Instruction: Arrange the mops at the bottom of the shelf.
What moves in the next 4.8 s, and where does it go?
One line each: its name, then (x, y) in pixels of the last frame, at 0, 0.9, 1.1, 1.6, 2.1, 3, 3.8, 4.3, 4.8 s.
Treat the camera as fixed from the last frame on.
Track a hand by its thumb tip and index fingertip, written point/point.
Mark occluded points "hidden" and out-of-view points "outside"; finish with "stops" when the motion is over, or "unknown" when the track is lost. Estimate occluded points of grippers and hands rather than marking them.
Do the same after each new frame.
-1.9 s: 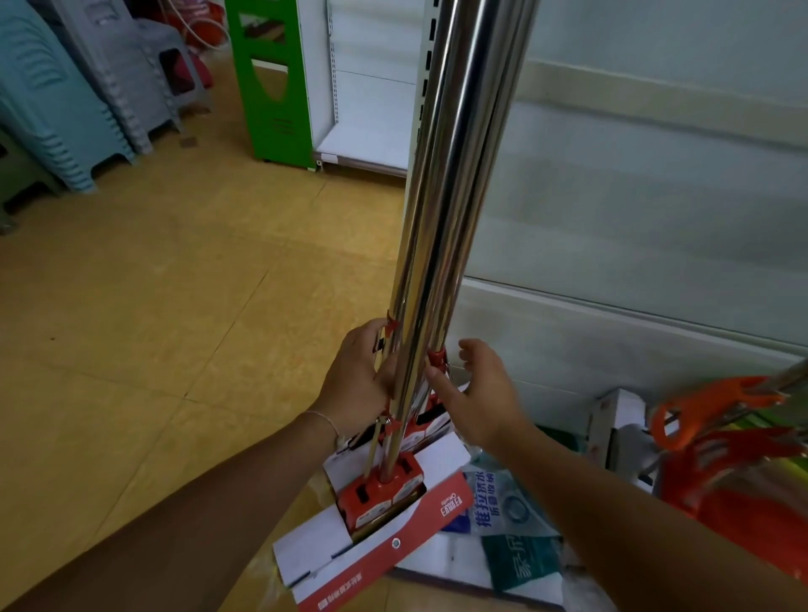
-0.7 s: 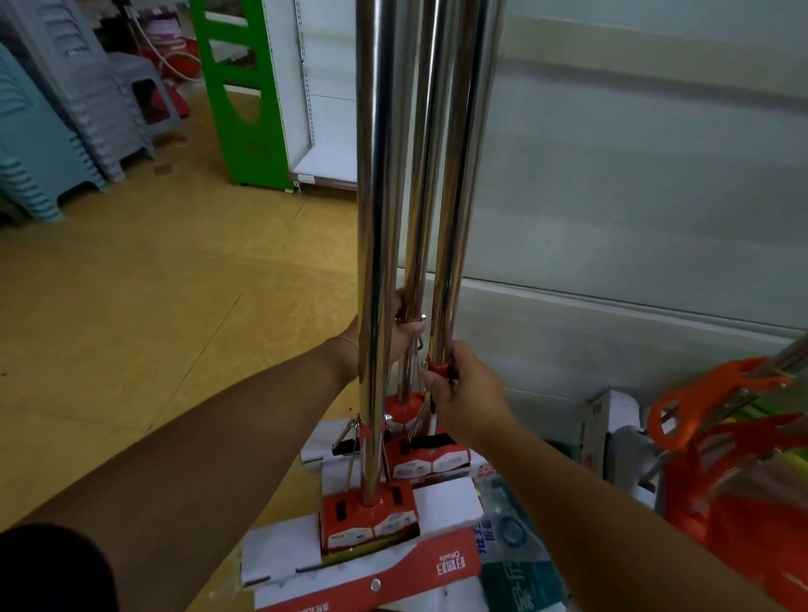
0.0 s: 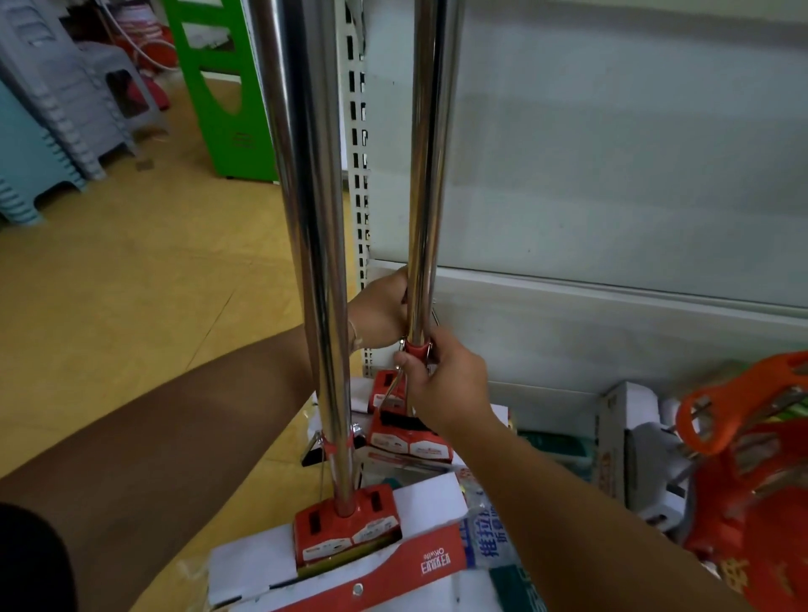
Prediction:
red sponge mop with steel pole: (337, 442) (337, 442) (337, 442) (341, 446) (397, 415) (380, 398) (375, 418) (392, 417) (392, 417)
red sponge mop with steel pole: (417, 350) (402, 344) (385, 349) stops
red sponge mop with steel pole: (391, 385) (396, 314) hidden hidden hidden hidden hidden hidden (395, 294)
left hand: (404, 312)/(411, 297) (355, 340)/(368, 334) (322, 394)/(348, 380) (364, 442)/(374, 421) (403, 429)/(419, 413) (377, 417)/(402, 395) (361, 461)/(370, 460) (405, 451)/(431, 413) (617, 412)/(593, 375)
right hand: (401, 349)/(411, 331) (388, 350)/(408, 334) (407, 410)/(401, 398) (343, 437)/(337, 414) (385, 415)/(387, 386) (369, 407)/(371, 386) (361, 454)/(386, 397) (417, 449)/(431, 392) (631, 437)/(626, 379)

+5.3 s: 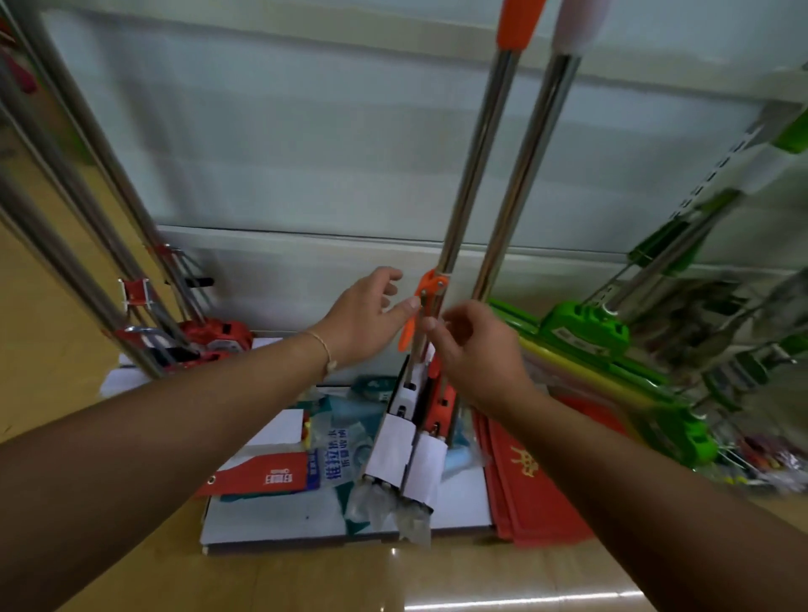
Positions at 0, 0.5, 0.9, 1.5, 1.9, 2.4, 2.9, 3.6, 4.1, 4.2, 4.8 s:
mop with orange lever and grey head: (436, 284) (432, 280) (431, 283) (442, 292) (471, 292) (479, 281) (471, 275) (458, 253) (453, 253) (452, 255) (444, 257)
mop with red lever and orange-red head: (472, 309) (465, 315) (462, 318) (460, 342) (485, 345) (488, 329) (474, 323) (441, 294) (434, 293) (435, 293) (454, 303)
left hand: (417, 299)/(400, 273) (462, 286)/(444, 255) (450, 285)/(447, 265) (457, 299)/(467, 280) (483, 305)/(493, 284) (511, 261)/(508, 272) (495, 263)/(497, 276) (490, 237)/(483, 244) (445, 234)/(455, 255) (444, 233)/(450, 253) (447, 309)/(446, 297)
right hand: (426, 319)/(441, 324) (466, 307)/(481, 269) (472, 313)/(463, 293) (462, 337)/(459, 313) (487, 340)/(488, 323) (487, 329)/(484, 318) (470, 325)/(473, 311) (435, 290)/(440, 280) (426, 289)/(434, 276) (430, 286)/(435, 274) (463, 317)/(475, 291)

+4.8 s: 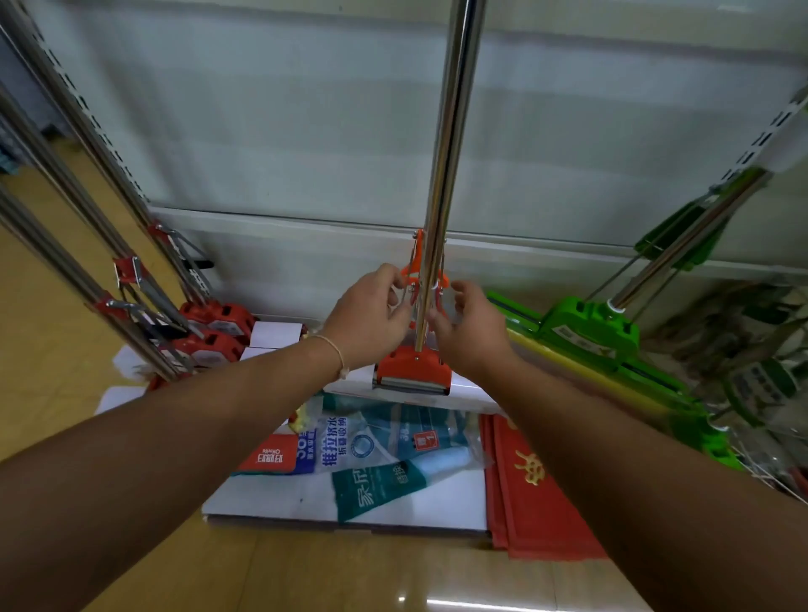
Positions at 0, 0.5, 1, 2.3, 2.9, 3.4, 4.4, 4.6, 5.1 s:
green sponge mop: (669, 259) (669, 259) (669, 259) (675, 240) (662, 242) (698, 249) (704, 248) (727, 251) (740, 255)
green sponge mop: outside outside outside outside outside outside outside outside (764, 363)
left hand: (410, 298)/(409, 286) (518, 321)/(522, 288) (679, 324)/(645, 267) (713, 277)/(651, 231) (677, 274)/(655, 237) (713, 277)/(690, 241) (722, 277)/(687, 241) (743, 288)/(704, 250) (762, 289)/(721, 252)
right hand: (430, 308)/(448, 282) (541, 317)/(560, 290) (772, 396)/(777, 398) outside outside/(795, 342) outside outside outside/(804, 384) (753, 368)/(757, 356)

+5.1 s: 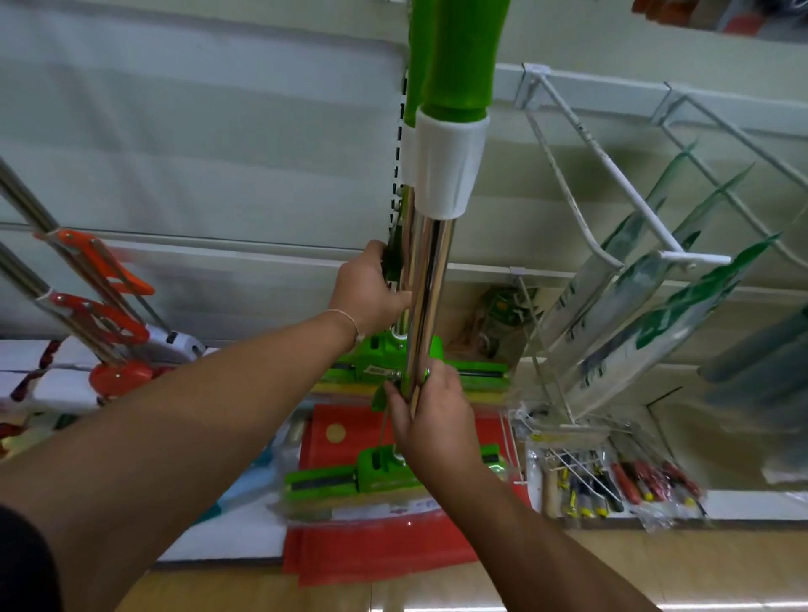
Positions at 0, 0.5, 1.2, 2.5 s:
green sponge mop: (415, 376) (407, 345) (406, 323) (399, 355)
left hand: (425, 296)/(398, 256) (448, 301)/(416, 255) (422, 287)/(401, 254) (360, 356)/(373, 299)
right hand: (387, 383)/(411, 368) (383, 349)/(415, 335) (382, 330)/(411, 315) (374, 381)/(417, 329)

